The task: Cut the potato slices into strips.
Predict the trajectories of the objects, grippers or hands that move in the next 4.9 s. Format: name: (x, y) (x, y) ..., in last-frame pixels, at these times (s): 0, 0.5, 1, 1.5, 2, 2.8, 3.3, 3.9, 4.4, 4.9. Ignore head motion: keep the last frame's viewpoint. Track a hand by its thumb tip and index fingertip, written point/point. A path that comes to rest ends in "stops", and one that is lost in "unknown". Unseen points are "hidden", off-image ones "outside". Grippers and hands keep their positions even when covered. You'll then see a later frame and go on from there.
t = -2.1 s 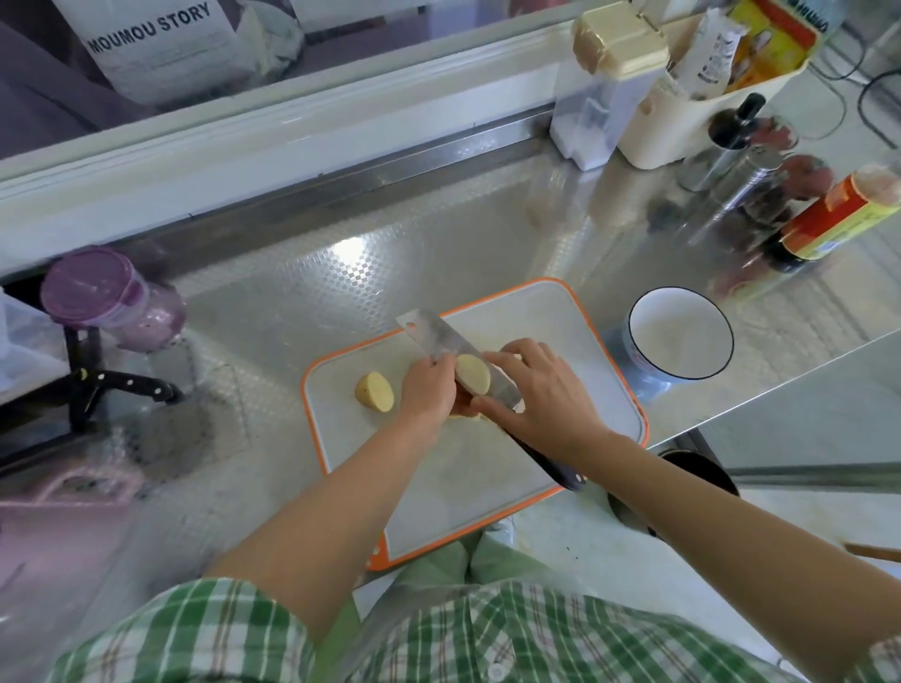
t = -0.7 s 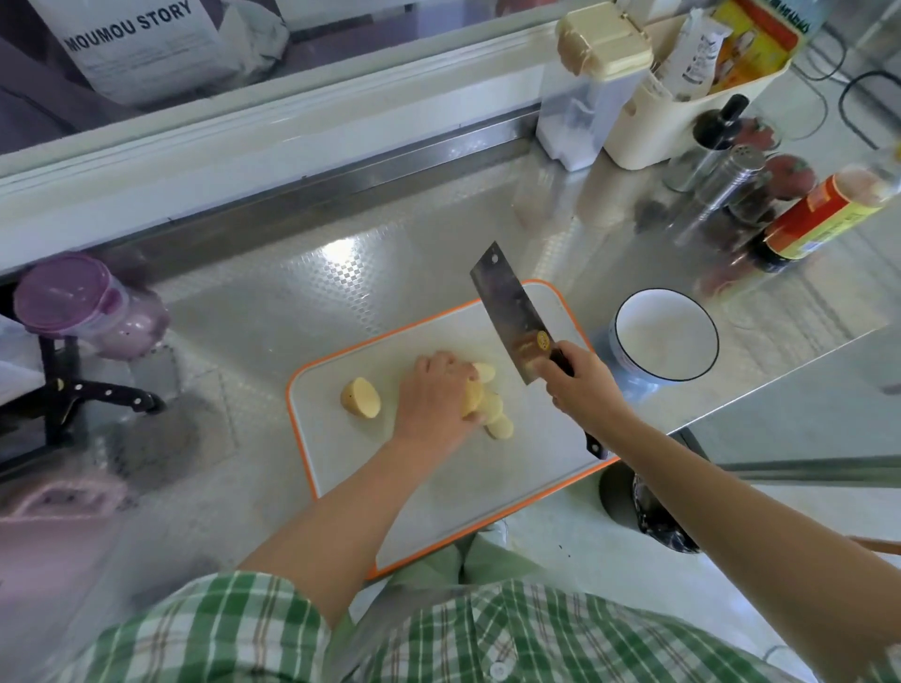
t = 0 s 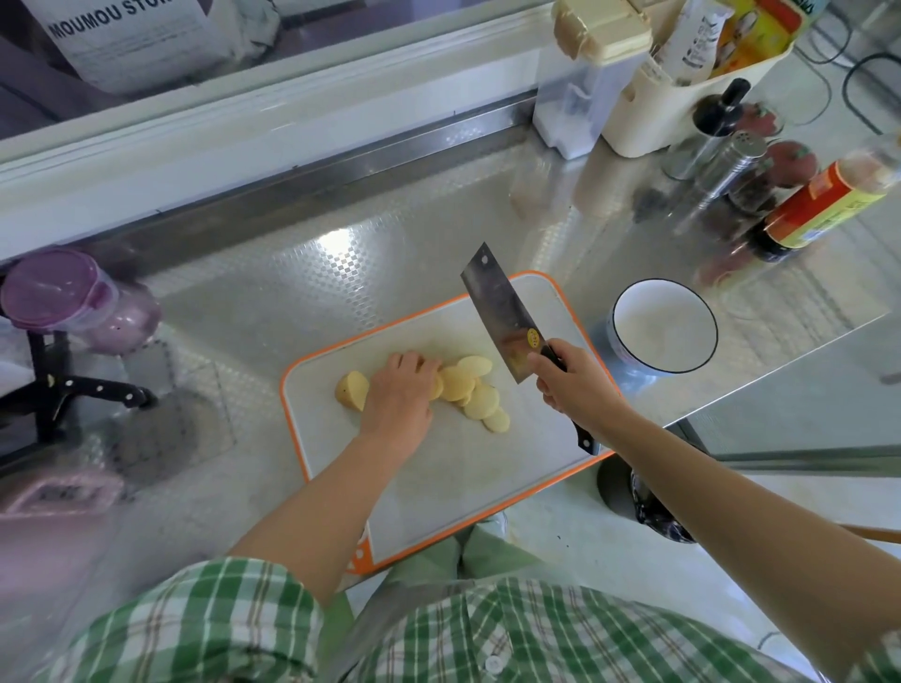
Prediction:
steel cleaver with black handle: (515, 335) (527, 336) (519, 333) (428, 408) (475, 396) (482, 402) (475, 404) (469, 405) (462, 404) (460, 404)
small stack of potato slices: (434, 384) (464, 387) (445, 357) (346, 360) (399, 402) (444, 408) (450, 420) stops
loose pile of round potato slices: (476, 393) (476, 393) (476, 393) (471, 392) (483, 359) (522, 345) stops
left hand: (421, 422)/(432, 374) (450, 409)/(461, 379) (450, 354)/(441, 346) (333, 352)/(331, 353) (391, 391)/(381, 393) (455, 422)/(431, 390) (448, 425)/(434, 401) (452, 424)/(432, 416) stops
right hand: (530, 357)/(539, 372) (541, 358)/(545, 373) (534, 354)/(538, 369) (459, 433)/(467, 449) (500, 424)/(512, 428) (514, 429)/(527, 435) (498, 436)/(512, 437) (500, 426)/(509, 432) (494, 431)/(501, 433) (490, 423)/(500, 430)

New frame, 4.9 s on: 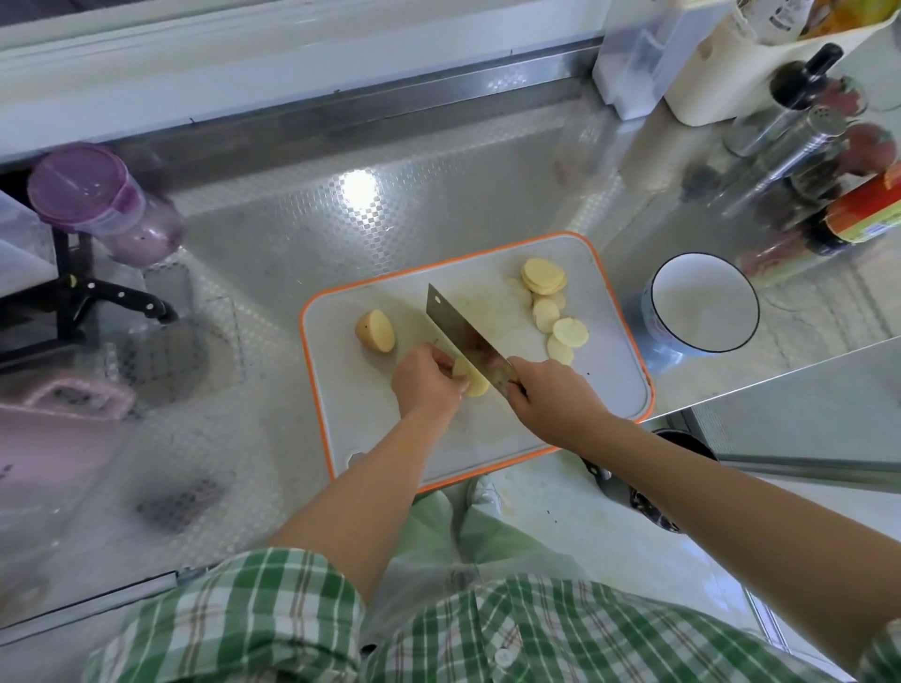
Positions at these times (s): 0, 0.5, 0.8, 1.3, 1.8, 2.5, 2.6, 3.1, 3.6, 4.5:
steel cleaver with black handle: (481, 355) (473, 349) (478, 348) (470, 352) (472, 359) (474, 350) (471, 357) (457, 357) (462, 361) (531, 314)
left hand: (468, 378)/(452, 368) (467, 380)/(454, 367) (468, 379)/(451, 373) (468, 382)/(455, 377) (461, 377)/(456, 375) (457, 379)/(453, 387) (459, 380)/(455, 389) (457, 384)/(454, 393) (451, 386)/(454, 391) (456, 386)/(466, 355)
right hand: (509, 378)/(520, 386) (500, 379)/(511, 383) (508, 376)/(520, 382) (496, 382)/(507, 385) (500, 384)/(512, 390) (501, 381)/(512, 387) (498, 385)/(510, 391) (487, 386)/(494, 385) (491, 387)/(503, 392) (542, 342)/(550, 354)

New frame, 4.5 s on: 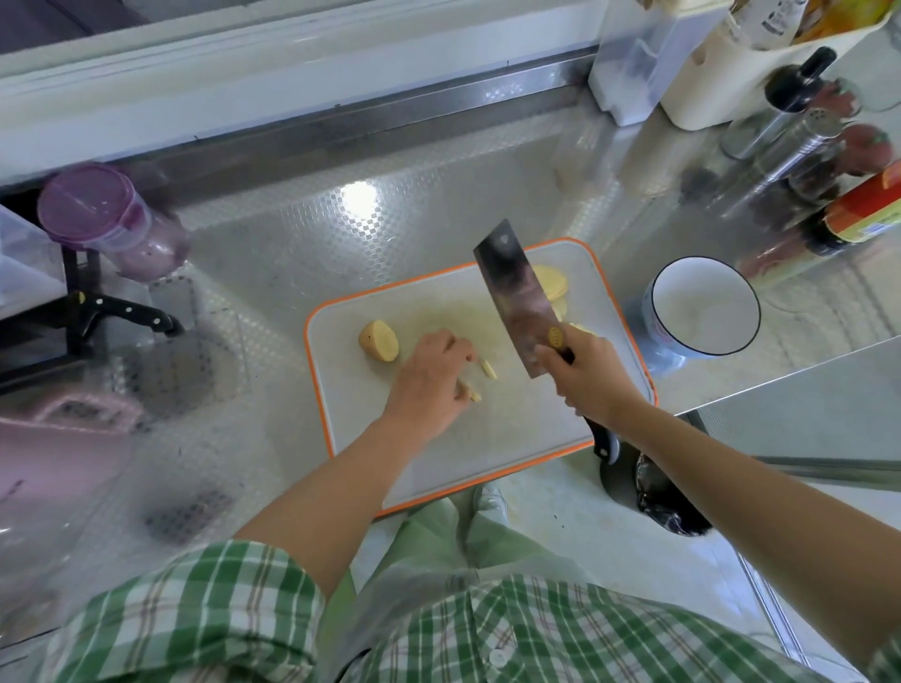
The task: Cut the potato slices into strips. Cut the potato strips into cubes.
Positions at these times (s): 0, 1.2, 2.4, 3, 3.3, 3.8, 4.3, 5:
steel cleaver with black handle: (532, 321) (453, 384) (538, 313) (524, 339) (519, 330) (524, 331) (512, 342) (497, 346)
small stack of potato slices: (469, 387) (452, 381) (484, 362) (482, 372) (476, 374) (474, 369) (482, 364) (476, 373)
left hand: (460, 393)/(469, 363) (397, 355)/(421, 383) (487, 368)/(482, 328) (469, 401)/(471, 367) (448, 388)/(456, 362) (461, 346)/(460, 347) (476, 386)/(469, 355) (467, 399)/(461, 379)
right hand: (544, 349)/(552, 360) (480, 402)/(447, 382) (564, 350)/(549, 322) (543, 378)/(541, 380) (535, 359)/(551, 378) (539, 355)/(549, 373) (533, 380)/(542, 389) (512, 373)/(532, 385)

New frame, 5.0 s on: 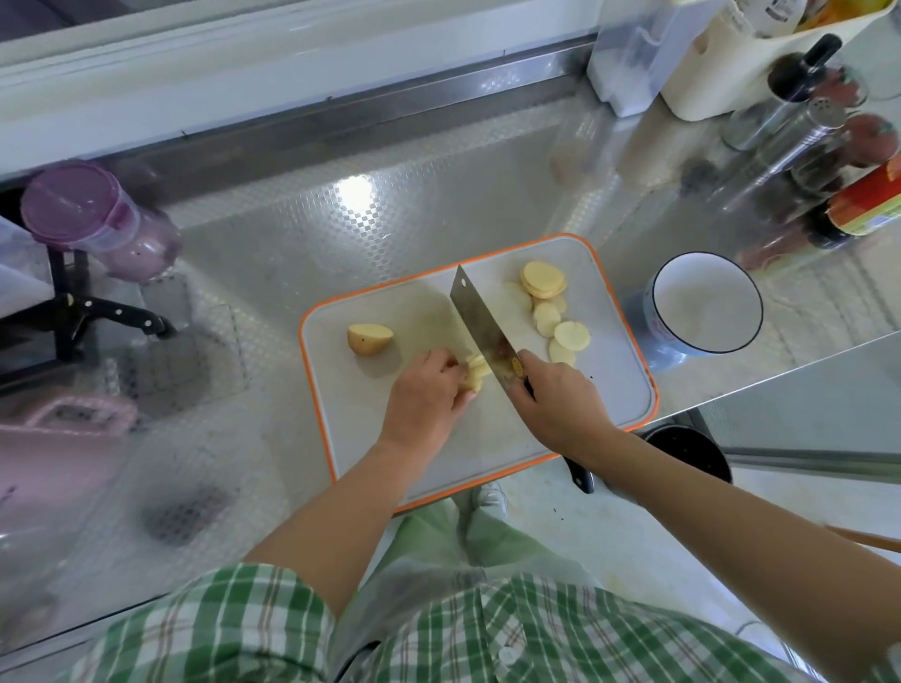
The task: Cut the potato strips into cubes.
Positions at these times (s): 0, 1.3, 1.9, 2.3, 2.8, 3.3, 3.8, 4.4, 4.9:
steel cleaver with black handle: (496, 346) (481, 350) (476, 351) (472, 351) (470, 353) (472, 343) (465, 351) (461, 356) (470, 345)
small stack of potato slices: (474, 373) (466, 379) (466, 380) (465, 380) (462, 381) stops
left hand: (466, 399)/(460, 379) (457, 403)/(451, 381) (457, 408)/(449, 385) (455, 404)/(450, 390) (453, 404)/(446, 389) (450, 400)/(444, 383) (441, 385)/(435, 386) (441, 383)/(436, 383) (460, 393)/(436, 371)
right hand: (511, 373)/(531, 386) (506, 385)/(512, 388) (499, 385)/(507, 389) (497, 393)/(502, 391) (493, 387)/(501, 390) (496, 378)/(503, 380) (492, 385)/(501, 388) (488, 393)/(491, 385) (494, 380)/(505, 387)

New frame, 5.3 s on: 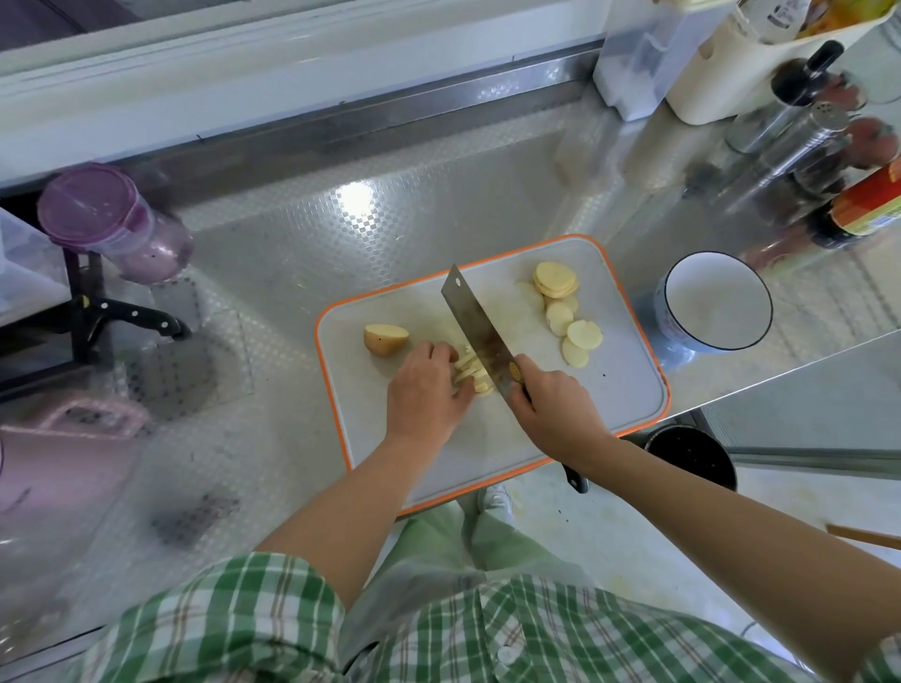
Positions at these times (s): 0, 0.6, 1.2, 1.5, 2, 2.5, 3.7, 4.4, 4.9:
steel cleaver with black handle: (489, 346) (479, 352) (493, 349) (485, 346) (496, 343) (493, 348) (503, 344) (503, 329) (501, 358)
left hand: (466, 377)/(452, 361) (463, 364)/(456, 372) (468, 373)/(454, 353) (475, 374)/(460, 358) (473, 374)/(459, 359) (494, 388)/(461, 359) (485, 373)/(474, 367) (471, 381)/(461, 375) (475, 391)/(464, 372)
right hand: (511, 379)/(519, 386) (503, 383)/(512, 389) (518, 380)/(526, 387) (510, 378)/(518, 385) (524, 376)/(535, 384) (525, 381)/(534, 386) (527, 376)/(537, 386) (526, 359)/(535, 367) (522, 394)/(534, 404)

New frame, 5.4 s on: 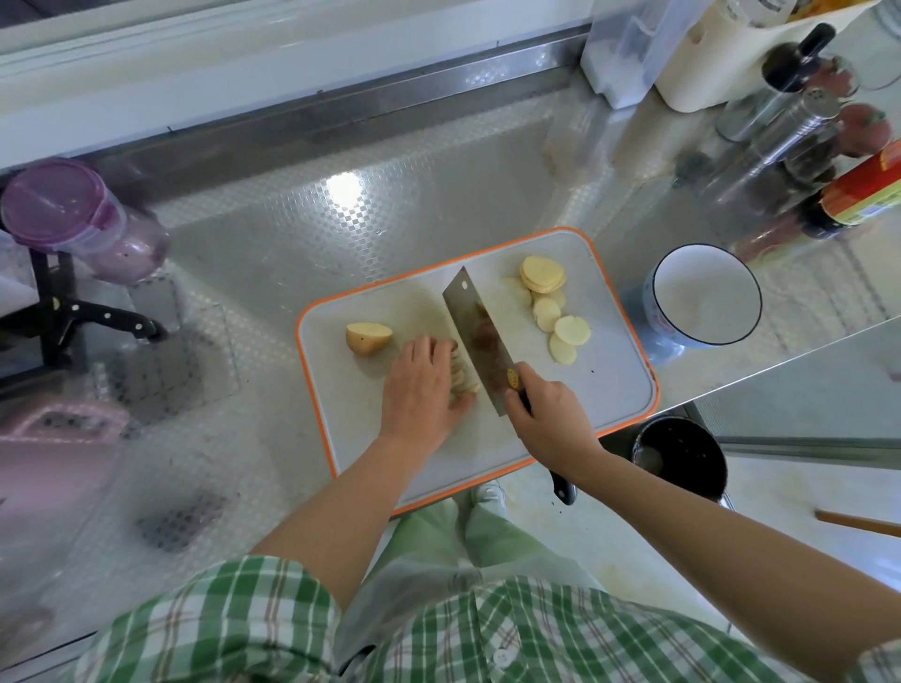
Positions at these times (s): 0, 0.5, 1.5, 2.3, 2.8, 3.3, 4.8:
steel cleaver with black handle: (489, 355) (499, 337) (485, 354) (489, 355) (483, 359) (482, 360) (470, 348)
left hand: (469, 396)/(448, 357) (478, 373)/(455, 353) (431, 351)/(437, 336) (452, 409)/(432, 367) (429, 391)/(443, 357) (455, 396)/(449, 365) (469, 395)/(445, 356)
right hand: (512, 388)/(522, 398) (528, 367)/(541, 378) (515, 383)/(529, 395) (515, 388)/(528, 400) (508, 392)/(520, 403) (511, 393)/(520, 403) (493, 385)/(501, 390)

